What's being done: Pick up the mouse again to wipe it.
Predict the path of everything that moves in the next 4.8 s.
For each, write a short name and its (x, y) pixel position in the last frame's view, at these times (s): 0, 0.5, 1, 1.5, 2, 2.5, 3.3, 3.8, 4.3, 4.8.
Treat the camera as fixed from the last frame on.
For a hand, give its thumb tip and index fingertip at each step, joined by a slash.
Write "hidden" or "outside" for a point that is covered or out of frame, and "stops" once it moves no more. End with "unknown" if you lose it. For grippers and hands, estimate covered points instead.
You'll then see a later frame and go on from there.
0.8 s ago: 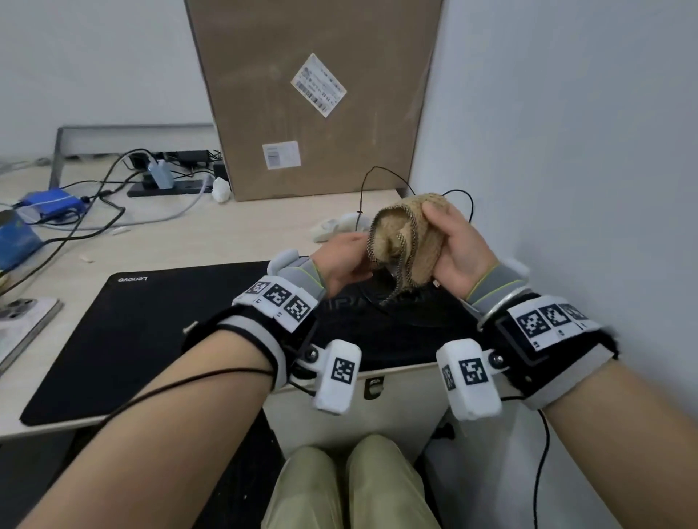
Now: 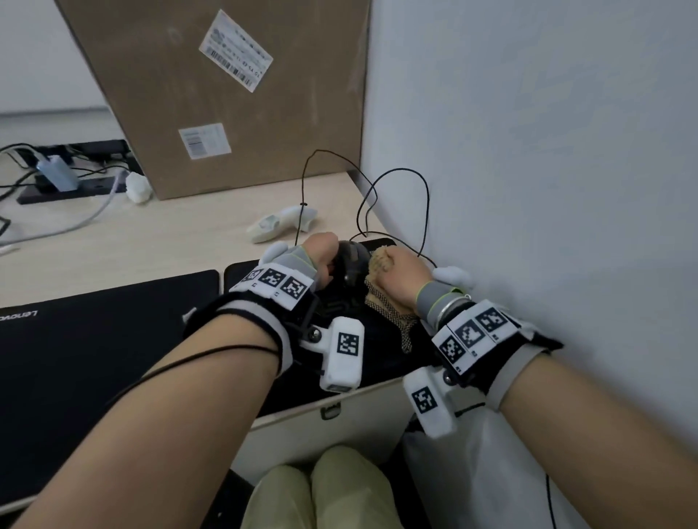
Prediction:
black wired mouse: (351, 264) (348, 253) (347, 259) (334, 272) (315, 248) (310, 241) (324, 253) (324, 274) (331, 246) (332, 251)
tan mesh cloth: (385, 290) (378, 289) (383, 227) (340, 235) (377, 233) (320, 279) (366, 240) (340, 252) (372, 259) (359, 274)
left hand: (333, 246)/(341, 255) (345, 244)/(361, 255) (337, 244)/(350, 249) (337, 256)/(350, 254) (305, 236)/(329, 236) (296, 232)/(333, 234) (326, 249)/(334, 243) (333, 279)/(337, 258) (319, 244)/(338, 230) (315, 226)/(346, 255)
right hand: (382, 265)/(379, 268) (376, 279)/(367, 263) (391, 238)/(379, 227) (349, 279)/(330, 263) (389, 248)/(371, 240) (333, 304)/(317, 308) (379, 255)/(363, 252) (361, 287)/(337, 280) (369, 246)/(357, 240) (348, 252)/(343, 261)

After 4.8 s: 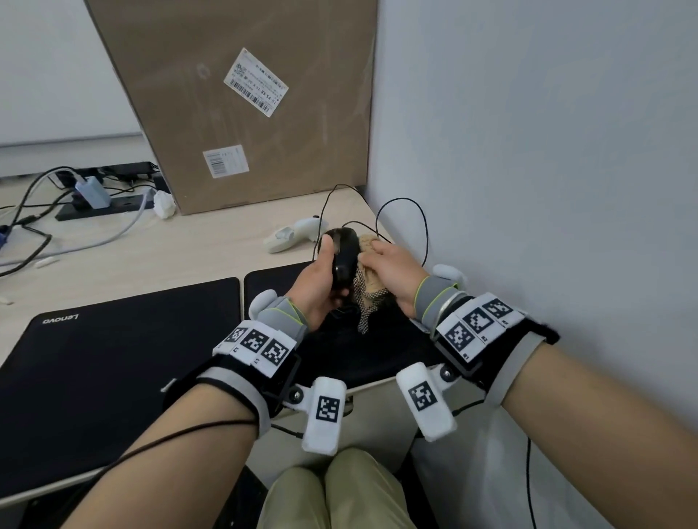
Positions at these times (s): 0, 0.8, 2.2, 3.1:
black wired mouse: (344, 257) (348, 257) (354, 279) hidden
tan mesh cloth: (369, 278) (363, 281) (269, 240) (191, 255)
left hand: (328, 235)/(357, 261) (323, 235)/(360, 241) (254, 223)/(262, 225) (173, 254)/(154, 267)
right hand: (358, 257)/(354, 266) (373, 278)/(367, 289) (265, 238)/(267, 214) (212, 240)/(217, 234)

